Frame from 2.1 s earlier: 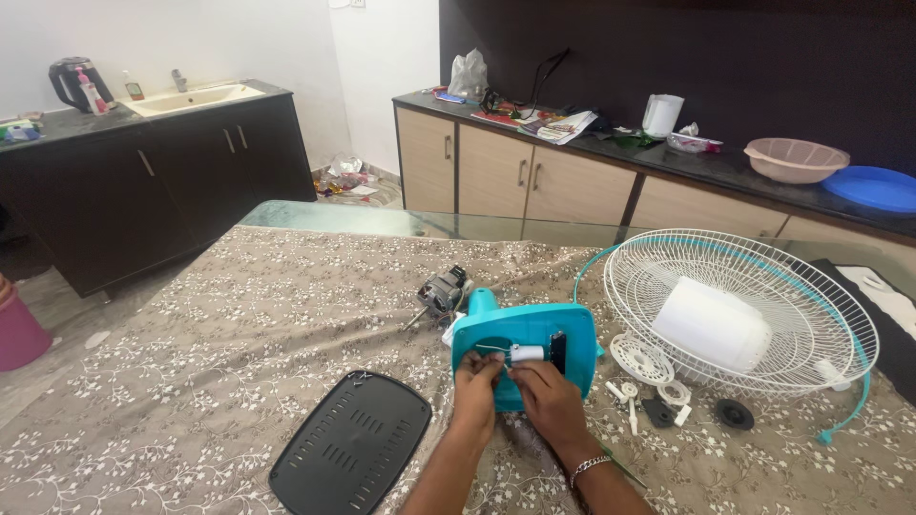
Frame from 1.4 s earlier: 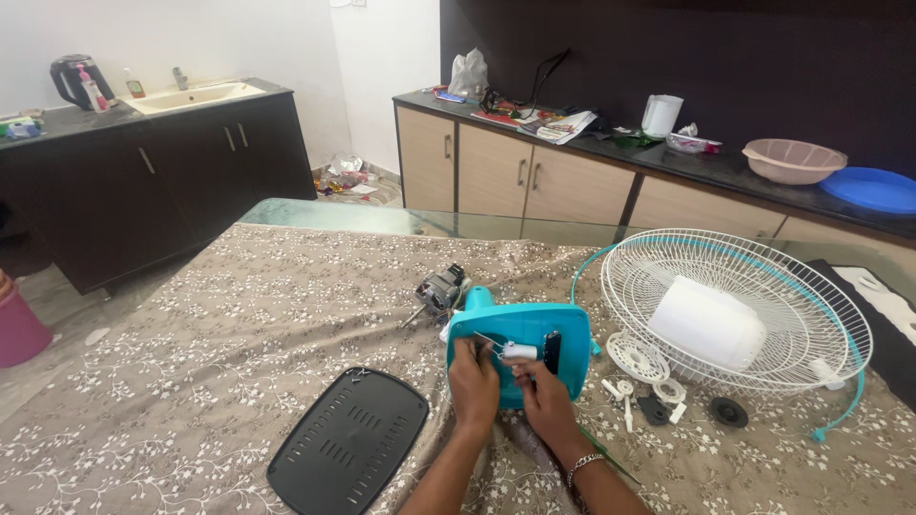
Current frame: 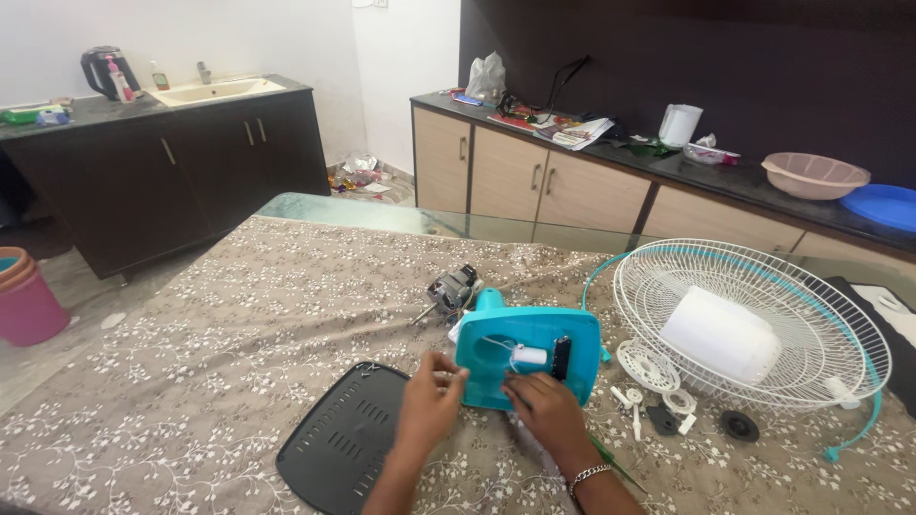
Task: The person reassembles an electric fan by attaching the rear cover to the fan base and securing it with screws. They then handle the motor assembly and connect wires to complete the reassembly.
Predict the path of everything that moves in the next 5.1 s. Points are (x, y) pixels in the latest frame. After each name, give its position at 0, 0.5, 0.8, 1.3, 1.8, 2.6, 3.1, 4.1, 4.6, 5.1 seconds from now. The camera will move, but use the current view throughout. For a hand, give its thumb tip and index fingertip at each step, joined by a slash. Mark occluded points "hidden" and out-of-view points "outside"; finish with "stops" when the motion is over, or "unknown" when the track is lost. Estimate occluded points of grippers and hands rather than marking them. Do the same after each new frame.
black vented base cover: (348, 436) (348, 436) (357, 439) (360, 436) (356, 437) (353, 433) (355, 439) (422, 482) (437, 486) (435, 485)
bunch of small screws: (365, 370) (365, 370) (365, 370) (365, 370) (365, 370) (365, 370) (365, 370) (475, 439) (496, 446) (494, 446)
left hand: (464, 371)/(451, 368) (340, 397)/(313, 381) (320, 403)/(294, 395) (321, 398)/(322, 391) (365, 380)/(351, 358) (461, 359)/(450, 341) (350, 382)/(343, 373) (441, 414)/(445, 411) (469, 428)/(475, 415) (487, 445)/(482, 433)
right hand: (505, 392)/(508, 383) (516, 385)/(517, 381) (512, 381)/(528, 378) (496, 399)/(507, 397) (483, 445)/(484, 431) (585, 376)/(601, 369) (498, 458)/(492, 413) (510, 453)/(501, 424) (517, 476)/(505, 445) (503, 462)/(498, 449)

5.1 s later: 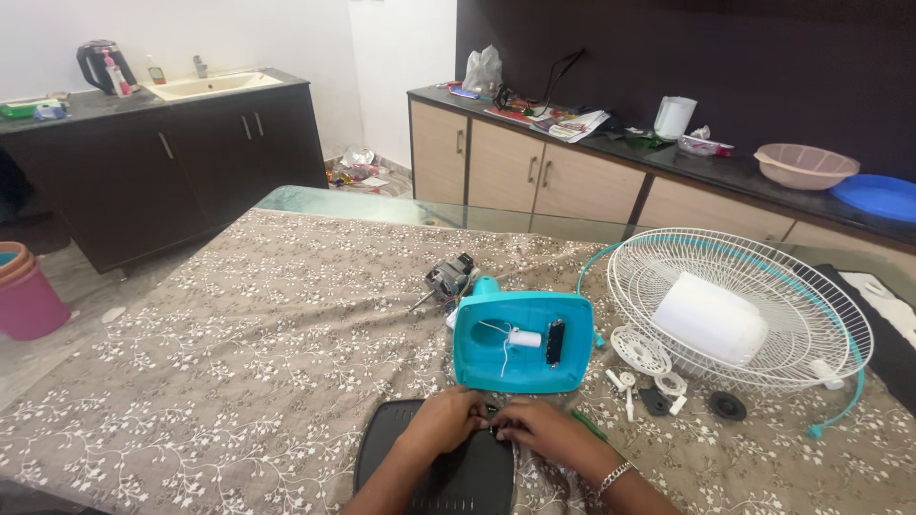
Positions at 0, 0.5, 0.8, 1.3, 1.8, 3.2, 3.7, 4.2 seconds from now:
bunch of small screws: (491, 425) (533, 406) (541, 419) hidden hidden (552, 404) (545, 404) (547, 417)
left hand: (483, 424)/(479, 413) (516, 394)/(512, 376) (502, 427)/(476, 401) (489, 427)/(481, 425) (479, 421)/(472, 418) (494, 416)/(483, 405) (495, 415)/(485, 405) (534, 412)/(537, 385)
right hand: (500, 439)/(495, 427) (545, 371)/(515, 380) (533, 380)/(527, 391) (498, 418)/(499, 412) (499, 440)/(504, 430) (571, 373)/(548, 381) (562, 377)/(537, 385) (557, 403)/(538, 404)

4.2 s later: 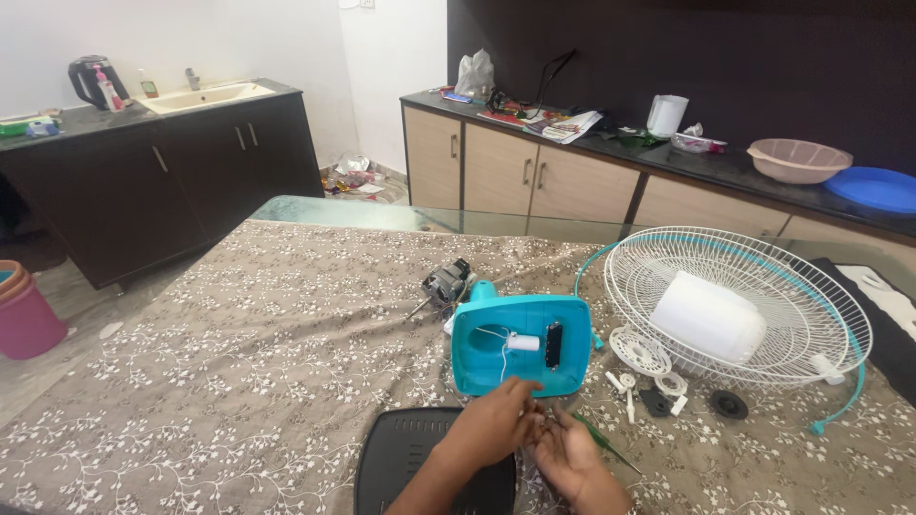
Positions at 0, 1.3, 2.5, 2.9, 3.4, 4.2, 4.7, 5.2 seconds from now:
black vented base cover: (435, 468) (439, 462) (501, 311) (518, 345) (515, 355) (519, 351) stops
bunch of small screws: (547, 423) (592, 385) (615, 405) (615, 405) hidden hidden hidden hidden
left hand: (532, 419)/(535, 392) (428, 400)/(427, 401) (491, 371)/(490, 374) (501, 399)/(512, 388) (501, 401)/(510, 381) (456, 366)/(450, 348) (461, 364)/(454, 346) (465, 346)/(452, 314)
right hand: (557, 409)/(538, 411) (570, 388)/(581, 377) (645, 427)/(630, 386) (641, 408)/(628, 377) (629, 374)/(616, 349) (580, 365)/(600, 349) (586, 352)/(596, 341) (577, 336)/(585, 315)

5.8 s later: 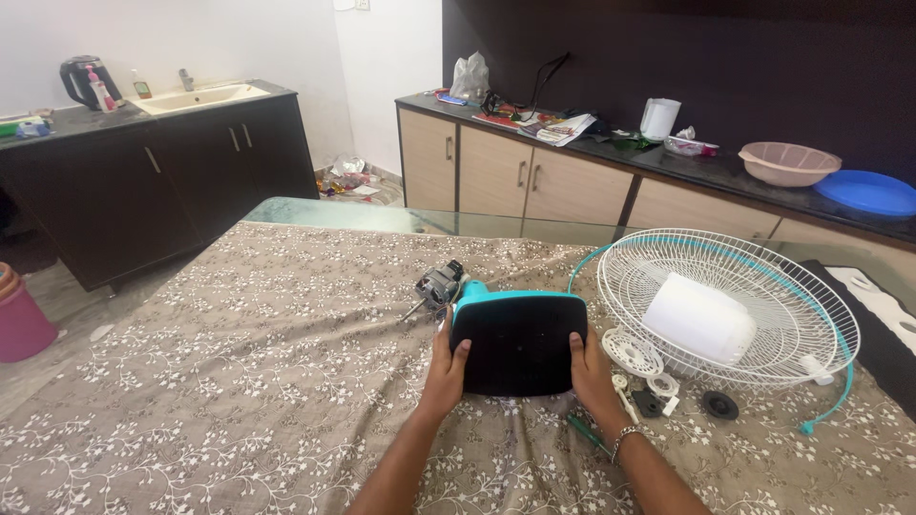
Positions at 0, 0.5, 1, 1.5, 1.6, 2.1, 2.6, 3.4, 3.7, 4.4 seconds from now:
small metal screw: hidden hidden hidden hidden hidden hidden hidden hidden (613, 387) (586, 338)
left hand: (464, 338)/(449, 309) (455, 337)/(446, 329) (458, 326)/(448, 326) (483, 371)/(449, 330) (481, 370)/(449, 331) (483, 368)/(448, 333) (479, 369)/(444, 336) (478, 366)/(438, 332) (474, 360)/(431, 331) (569, 349)/(574, 287)
right hand: (575, 332)/(577, 319) (566, 339)/(572, 328) (549, 388)/(552, 349) (560, 380)/(562, 352) (567, 370)/(570, 350) (608, 417)/(603, 408) (612, 417)/(615, 413) (613, 404)/(616, 408) (616, 386)/(619, 392) (593, 348)/(587, 338)

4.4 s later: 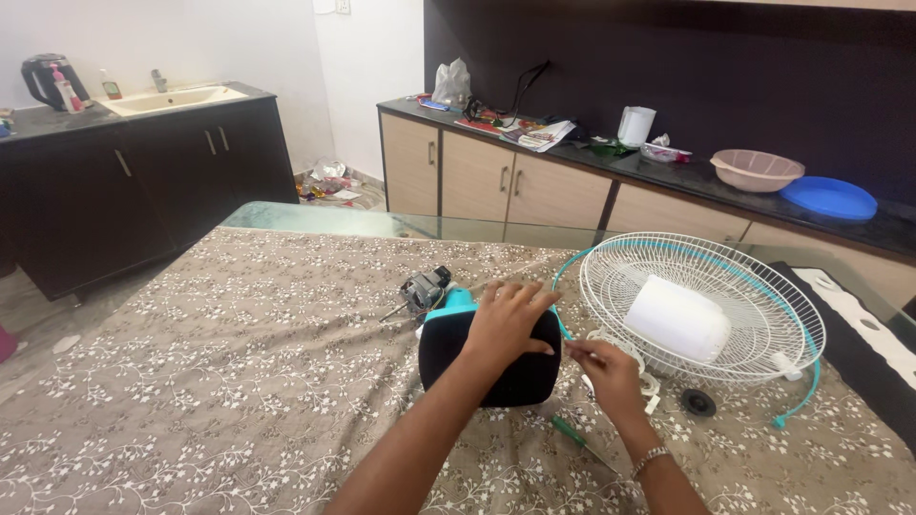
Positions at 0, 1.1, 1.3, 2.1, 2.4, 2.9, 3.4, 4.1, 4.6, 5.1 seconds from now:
green-handled screwdriver: (580, 442) (580, 442) (580, 442) (580, 442) (578, 442) (583, 411) (567, 348) (566, 355) (563, 347) (575, 347)
small metal screw: (567, 342) (552, 323) (554, 326) (551, 323) (551, 323) (551, 323) (551, 323) hidden hidden hidden
left hand: (551, 353)/(555, 292) (549, 346)/(542, 304) (549, 339)/(553, 301) (552, 334)/(553, 312) (554, 328)/(546, 320) (554, 331)/(544, 321) (550, 334)/(547, 311) (548, 327)/(545, 318) stops
right hand: (574, 351)/(568, 342) (555, 323)/(558, 325) (554, 325)/(556, 331) (554, 427)/(567, 410) (558, 449)/(567, 430) (563, 411)/(561, 406) (556, 361)/(573, 348) (557, 366)/(568, 355) (561, 359)/(560, 341) (573, 355)/(565, 344)

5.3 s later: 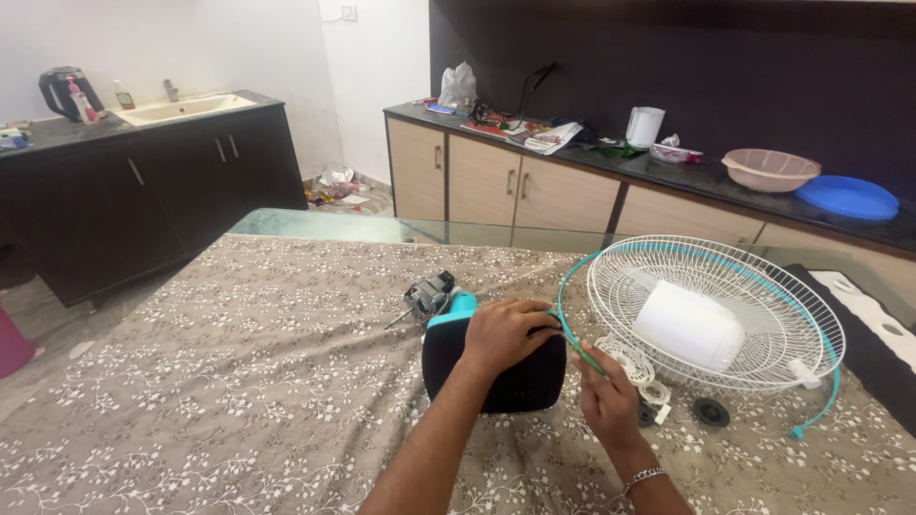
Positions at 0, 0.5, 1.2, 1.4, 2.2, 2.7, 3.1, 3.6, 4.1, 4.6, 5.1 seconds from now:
green-handled screwdriver: (581, 353) (561, 350) (577, 347) (570, 349) (573, 347) (577, 347) (571, 347) (572, 347) (574, 347) (574, 356) (584, 346)
right hand: (584, 373)/(576, 355) (558, 376)/(555, 362) (576, 359)/(577, 345) (569, 371)/(565, 351) (566, 364)/(569, 349) (576, 365)/(575, 351) (569, 365)/(566, 348) (577, 368)/(573, 352) (577, 364)/(573, 344) (570, 362)/(573, 349) (577, 352)/(590, 342)

